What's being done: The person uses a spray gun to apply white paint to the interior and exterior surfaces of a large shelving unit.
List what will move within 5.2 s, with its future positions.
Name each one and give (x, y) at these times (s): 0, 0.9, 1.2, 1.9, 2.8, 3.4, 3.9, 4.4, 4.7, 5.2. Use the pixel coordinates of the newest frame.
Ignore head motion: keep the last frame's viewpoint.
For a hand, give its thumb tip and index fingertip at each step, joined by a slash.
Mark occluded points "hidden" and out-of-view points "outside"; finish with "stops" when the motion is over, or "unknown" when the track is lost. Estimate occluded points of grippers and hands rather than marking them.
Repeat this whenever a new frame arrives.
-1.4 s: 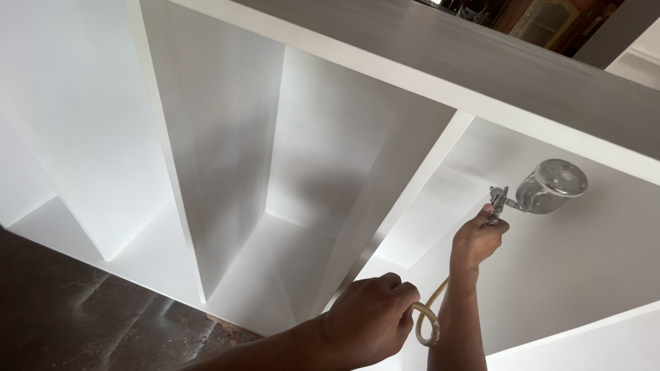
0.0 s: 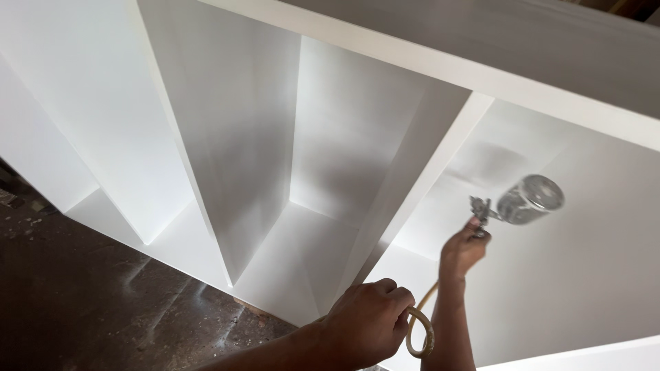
metal spray gun with paint cup: (507, 207) (424, 194) (499, 220) (493, 228) (416, 212) (419, 218) (439, 232) (443, 230) (425, 231) (453, 254)
yellow air hose: (421, 326) (418, 331) (419, 326) (418, 326) (418, 326) (415, 332) (414, 334) (417, 330) (410, 333) (409, 336)
left hand: (403, 324)/(398, 318) (405, 321)/(398, 320) (402, 323)/(397, 320) (403, 319)/(397, 318) (405, 308)/(402, 301) (400, 315)/(395, 311) (399, 316)/(394, 312) (400, 313)/(395, 309) (397, 316)/(390, 313) (393, 318)/(388, 316)
right hand: (473, 217)/(472, 230) (406, 219)/(407, 228) (464, 224)/(460, 241) (462, 235)/(458, 249) (401, 235)/(400, 244) (403, 238)/(402, 249) (419, 245)/(416, 257) (422, 244)/(422, 257) (407, 246)/(406, 256) (427, 262)/(427, 276)

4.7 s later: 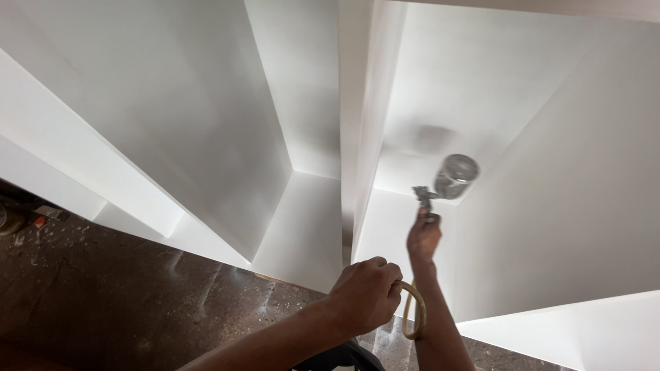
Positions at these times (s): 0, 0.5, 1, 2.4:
metal spray gun with paint cup: (442, 189) (477, 210) (433, 211) (461, 233)
yellow air hose: (415, 308) (414, 312) (409, 310) (413, 322)
left hand: (399, 291)/(393, 288) (395, 294)/(391, 291) (387, 297)/(385, 294) (391, 304)/(391, 301)
right hand: (423, 207)/(424, 218) (448, 221)/(450, 235) (417, 226)/(423, 240) (435, 247)/(448, 264)

